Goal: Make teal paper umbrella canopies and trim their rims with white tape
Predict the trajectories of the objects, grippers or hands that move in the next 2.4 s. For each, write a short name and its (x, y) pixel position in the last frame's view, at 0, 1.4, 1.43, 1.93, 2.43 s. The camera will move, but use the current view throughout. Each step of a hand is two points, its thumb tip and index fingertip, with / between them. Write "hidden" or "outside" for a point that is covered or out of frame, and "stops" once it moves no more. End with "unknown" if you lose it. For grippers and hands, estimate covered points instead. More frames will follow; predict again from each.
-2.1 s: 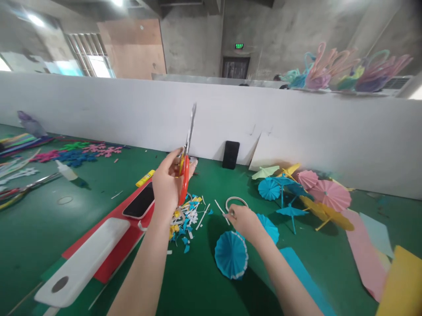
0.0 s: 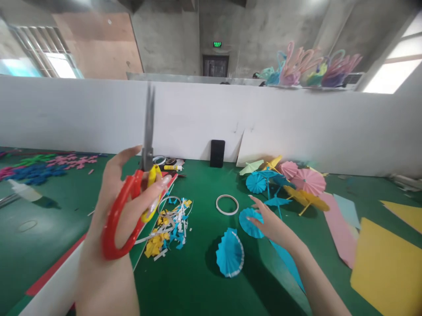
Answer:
white tape roll: (227, 205) (224, 207) (224, 207) (218, 183) (223, 193)
right hand: (249, 216)/(248, 196) (220, 214)/(220, 206) (219, 213)/(219, 206) (227, 190)/(225, 198) (225, 208)/(221, 214)

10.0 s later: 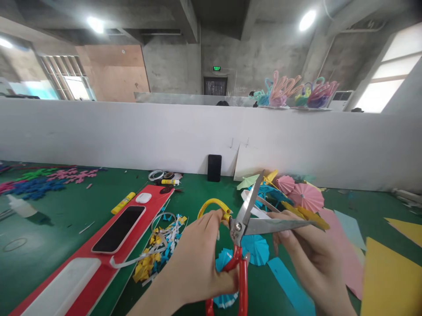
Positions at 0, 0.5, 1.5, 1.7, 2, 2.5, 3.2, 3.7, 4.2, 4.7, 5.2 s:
red and yellow scissors: (237, 230) (237, 230) (237, 232) (236, 232) (236, 232) (237, 232) (216, 221) (212, 224) (216, 228) (218, 232) (217, 232)
white tape roll: (258, 208) (259, 208) (260, 211) (259, 210) (260, 210) (261, 209) (259, 208) (258, 201) (250, 211) (247, 214) (248, 215)
left hand: (241, 266)/(227, 236) (242, 263)/(229, 238) (238, 270)/(226, 245) (237, 270)/(226, 247) (235, 270)/(227, 250) (230, 265)/(223, 252) (206, 245)/(210, 242) (193, 242)/(195, 234) (194, 247)/(198, 238) (196, 252)/(198, 243) (193, 252)/(191, 247)
right hand: (276, 228)/(264, 227) (275, 231)/(276, 251) (275, 232)/(280, 257) (274, 233)/(278, 257) (275, 232)/(277, 257) (276, 233)/(270, 246) (270, 221)/(260, 227) (268, 224)/(256, 223) (260, 232)/(251, 246) (260, 238)/(254, 260) (257, 239)/(252, 256)

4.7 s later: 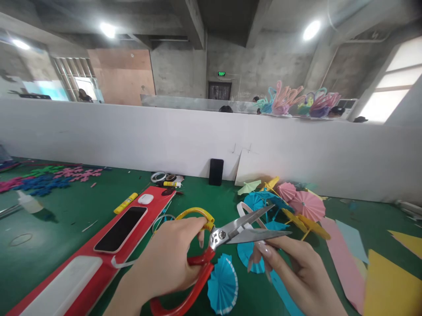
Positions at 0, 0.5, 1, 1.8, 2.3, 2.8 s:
red and yellow scissors: (219, 237) (218, 236) (220, 247) (216, 249) (204, 243) hidden
white tape roll: (248, 220) (249, 221) (252, 217) (256, 216) (256, 221) (250, 229)
left hand: (197, 256)/(200, 246) (194, 255)/(193, 250) (193, 264)/(191, 260) (190, 266)/(196, 254) (183, 258)/(179, 257) unknown
right hand: (260, 244)/(254, 266) (257, 245)/(251, 261) (260, 240)/(246, 245) (262, 245)/(251, 242) (265, 239)/(255, 233) (264, 246)/(252, 256)

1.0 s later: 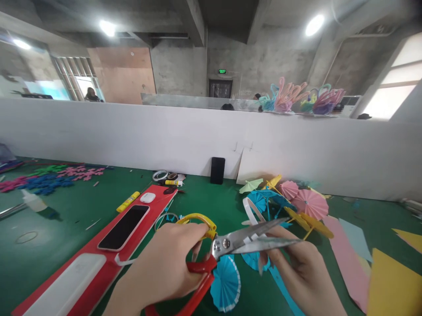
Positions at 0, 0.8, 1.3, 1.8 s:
red and yellow scissors: (223, 246) (219, 248) (206, 241) hidden
white tape roll: (255, 215) (259, 214) (259, 219) (253, 227)
left hand: (195, 262)/(194, 258) (192, 264)/(198, 252) (185, 256)/(182, 255) unknown
right hand: (263, 239)/(249, 243) (265, 243)/(254, 241) (269, 238)/(258, 232) (268, 245)/(256, 255)

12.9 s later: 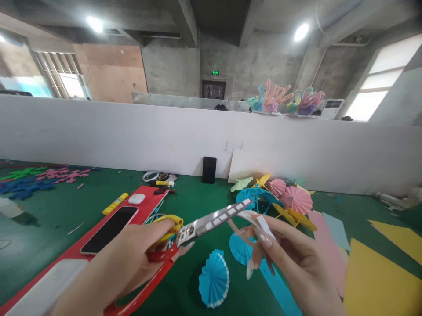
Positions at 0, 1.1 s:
red and yellow scissors: (187, 233) (179, 219)
white tape roll: (256, 224) (222, 210)
left hand: (175, 244)/(170, 246) (170, 230)/(174, 222)
right hand: (260, 231)/(248, 216) (214, 214)/(214, 202)

